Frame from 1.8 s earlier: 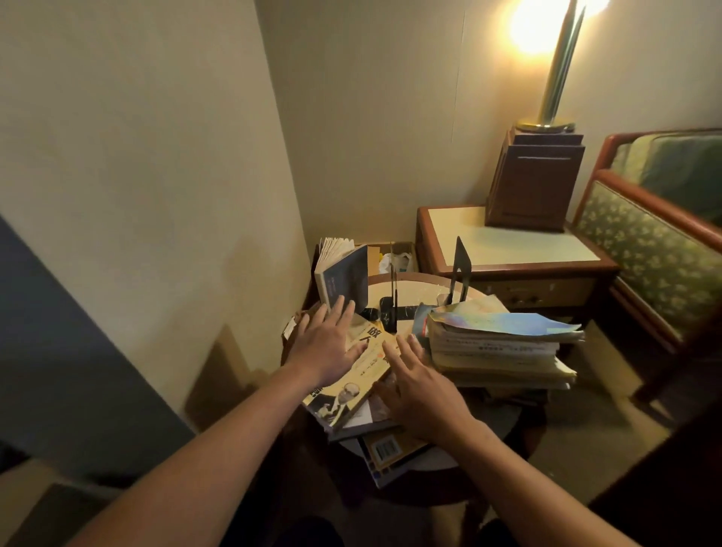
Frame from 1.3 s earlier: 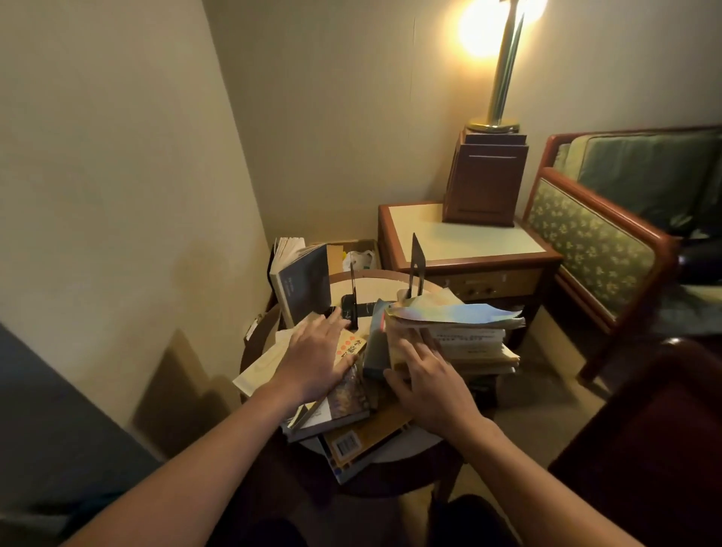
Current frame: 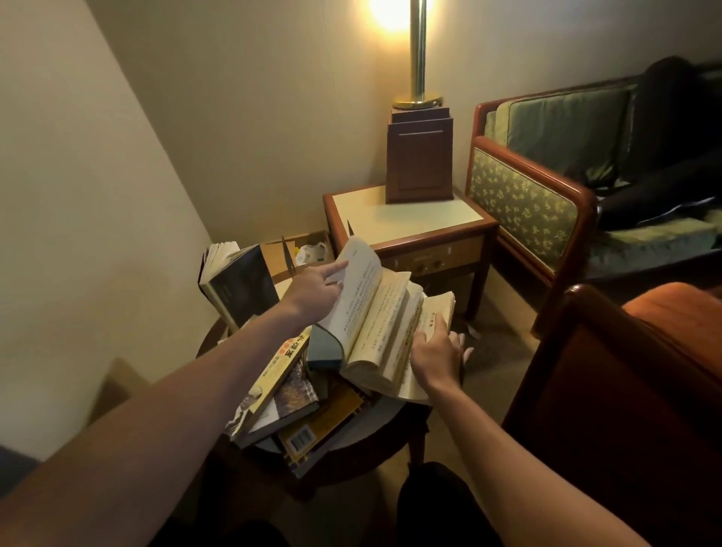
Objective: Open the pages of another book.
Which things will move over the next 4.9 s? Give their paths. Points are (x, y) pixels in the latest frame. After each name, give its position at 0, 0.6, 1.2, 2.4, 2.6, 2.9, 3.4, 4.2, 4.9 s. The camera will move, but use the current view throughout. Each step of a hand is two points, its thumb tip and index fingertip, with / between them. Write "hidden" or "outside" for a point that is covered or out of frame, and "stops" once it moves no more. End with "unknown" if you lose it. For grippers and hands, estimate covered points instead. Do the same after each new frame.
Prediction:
blue illustrated paperback: (381, 325) (357, 316) (358, 314) (349, 316) (343, 321) (351, 327) (356, 331) stops
left hand: (344, 280)/(349, 255) (315, 303)/(316, 283) (316, 304)/(317, 284) (308, 326)/(281, 300) (305, 336)/(283, 313) (314, 352)/(291, 327) (315, 321)/(313, 300) (318, 330)/(316, 308) (320, 355)/(316, 329)
right hand: (420, 328)/(440, 312) (411, 322)/(410, 306) (379, 358)/(372, 310) (331, 337)/(327, 312) (331, 327)/(331, 303) (323, 341)/(321, 307) stops

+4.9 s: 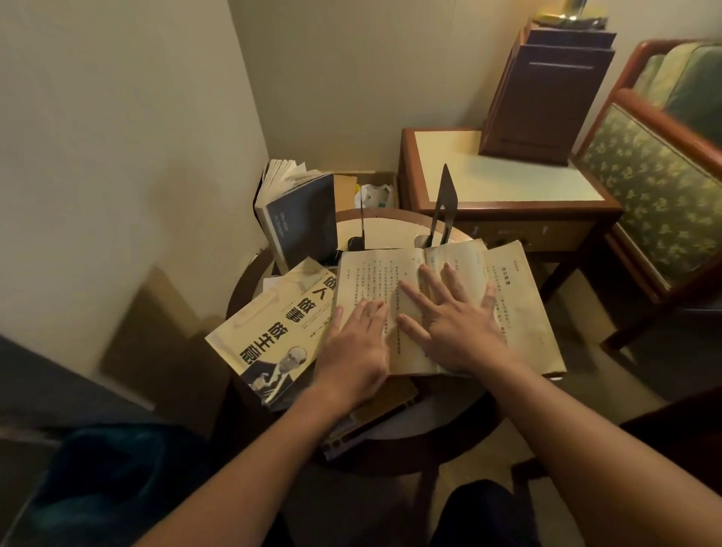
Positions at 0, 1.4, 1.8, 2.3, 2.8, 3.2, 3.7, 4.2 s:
blue illustrated paperback: (433, 312) (433, 309) (432, 308) (418, 306) (420, 304) (421, 305) (424, 310) (433, 309)
left hand: (385, 331)/(384, 296) (352, 305)/(352, 274) (352, 304)/(351, 272) (350, 303)/(349, 271) (343, 294)/(343, 268) (333, 298)/(334, 272) (376, 340)/(380, 301) (380, 286)/(381, 258)
right hand: (399, 314)/(402, 273) (405, 308)/(407, 269) (433, 296)/(455, 242) (430, 260)/(438, 252) (354, 282)/(399, 237) (364, 308)/(381, 267) (391, 309)/(390, 268) (396, 308)/(395, 269)

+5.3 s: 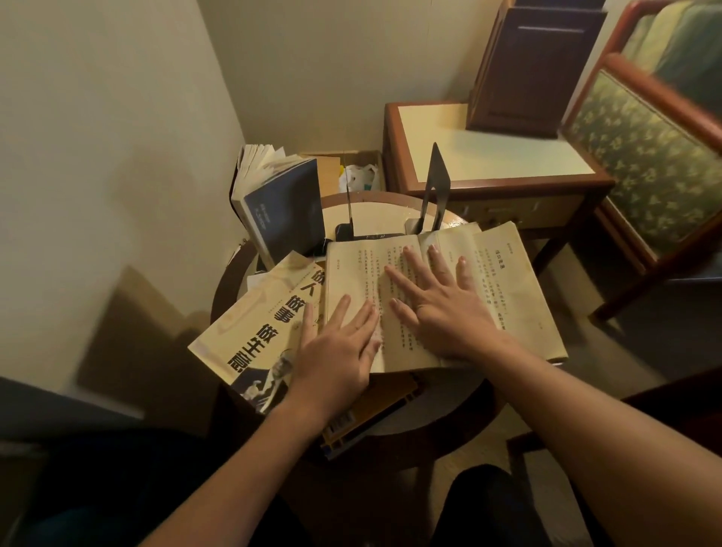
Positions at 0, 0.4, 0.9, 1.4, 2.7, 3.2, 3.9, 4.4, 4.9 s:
left hand: (379, 336)/(379, 302) (375, 285)/(374, 253) (356, 308)/(349, 272) (356, 305)/(349, 268) (378, 336)/(372, 288) (382, 289)/(375, 260) (381, 277)/(375, 255) (381, 356)/(376, 322) (375, 264)/(345, 238)
right hand: (390, 298)/(389, 258) (391, 298)/(389, 258) (391, 299)/(395, 256) (458, 289)/(484, 245) (393, 296)/(387, 263) stops

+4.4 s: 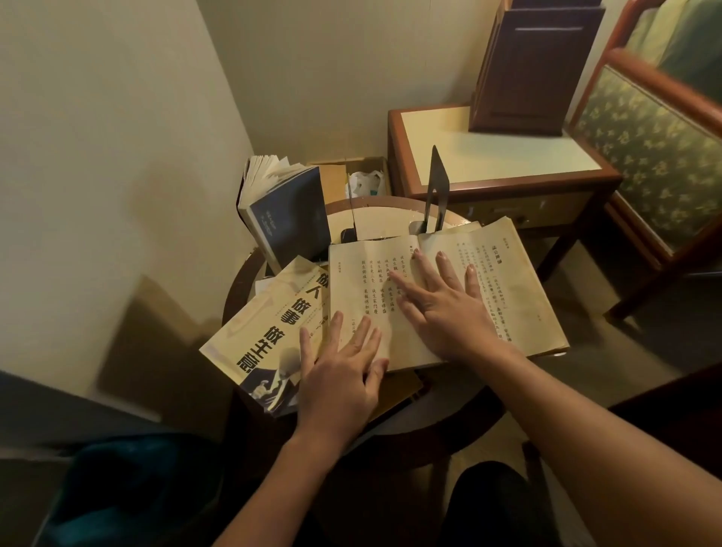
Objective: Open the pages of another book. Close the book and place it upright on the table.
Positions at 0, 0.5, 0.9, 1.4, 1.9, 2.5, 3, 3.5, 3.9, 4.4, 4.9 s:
blue illustrated paperback: (431, 299) (432, 299) (430, 297) (429, 308) (418, 329) (420, 316) (448, 287) (412, 293) (390, 289) (372, 280) (341, 293)
left hand: (384, 355)/(378, 322) (377, 266)/(348, 242) (375, 285)/(351, 240) (379, 339)/(363, 299) (366, 357)/(351, 308) (388, 317)/(355, 246) (466, 331)/(460, 298) (381, 257)/(377, 228) (367, 246)/(360, 202) (348, 225)/(352, 179) (327, 246)/(293, 179)
right hand: (397, 296)/(392, 262) (397, 296)/(392, 263) (397, 296)/(393, 261) (454, 313)/(462, 278) (502, 335)/(516, 296) (459, 315)/(442, 254) (481, 311)/(489, 234) (440, 269)/(426, 232) (428, 235)/(421, 198) (395, 209)/(395, 199) (358, 282)/(383, 197)

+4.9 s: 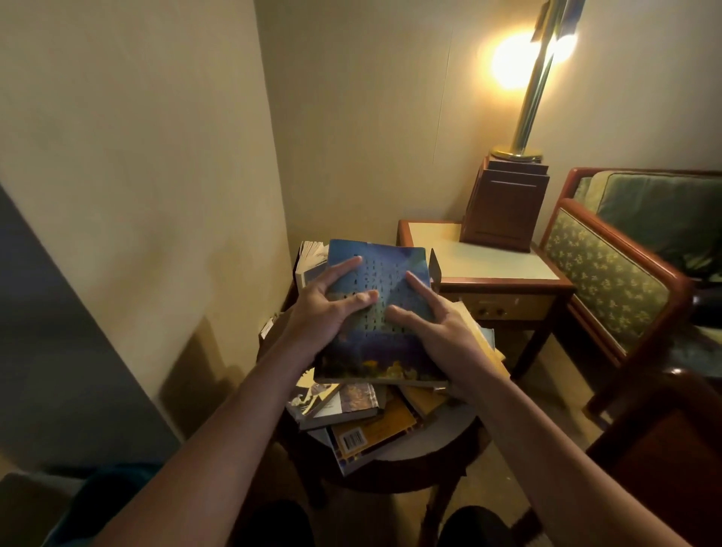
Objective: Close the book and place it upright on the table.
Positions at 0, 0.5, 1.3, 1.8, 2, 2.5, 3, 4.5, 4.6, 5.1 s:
blue illustrated paperback: (380, 312) (371, 349) (337, 261) (340, 269) (341, 277) (347, 276) (352, 263) (349, 278) stops
yellow book with dark spine: (479, 341) (479, 341) (479, 341) (479, 341) (479, 341) (479, 341) (479, 341) (478, 330) (477, 331) (471, 298)
left hand: (378, 287)/(363, 255) (337, 296)/(344, 274) (318, 232)/(328, 229) (324, 249)/(333, 246) (320, 268)/(330, 261) (334, 276)/(345, 260) (347, 284)/(353, 265) (456, 370)/(452, 339) (455, 370)/(453, 338) (458, 345)/(451, 295)
right hand: (393, 303)/(405, 269) (391, 344)/(390, 285) (403, 346)/(408, 314) (402, 332)/(414, 303) (403, 331)/(414, 301) (402, 333)/(414, 302) (404, 337)/(414, 308) (471, 363)/(484, 355) (475, 360)/(486, 354) (481, 334)/(485, 323)

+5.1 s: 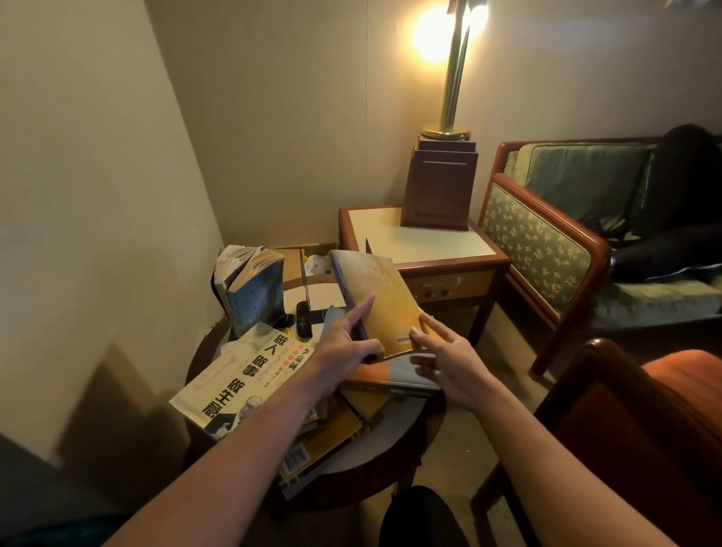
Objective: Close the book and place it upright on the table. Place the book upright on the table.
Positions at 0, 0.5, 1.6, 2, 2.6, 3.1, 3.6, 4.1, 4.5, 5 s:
yellow book with dark spine: (380, 303) (369, 295) (258, 279) (262, 272) (269, 288) (278, 286) (272, 289) stops
left hand: (387, 346)/(377, 293) (359, 293)/(339, 247) (236, 249)/(240, 239) (254, 242)/(258, 238) (259, 284)/(267, 263) (272, 290)/(283, 267) (263, 316)/(268, 290) (227, 379)/(213, 356) (223, 402)/(230, 381) (242, 404)/(239, 362)
right hand: (412, 330)/(418, 315) (410, 331)/(419, 302) (345, 338)/(352, 318) (344, 333)/(353, 311) (342, 334)/(353, 311) (342, 334)/(352, 311) (343, 338)/(354, 315) (316, 373)/(324, 341) (264, 395)/(273, 365) (252, 392)/(269, 364)

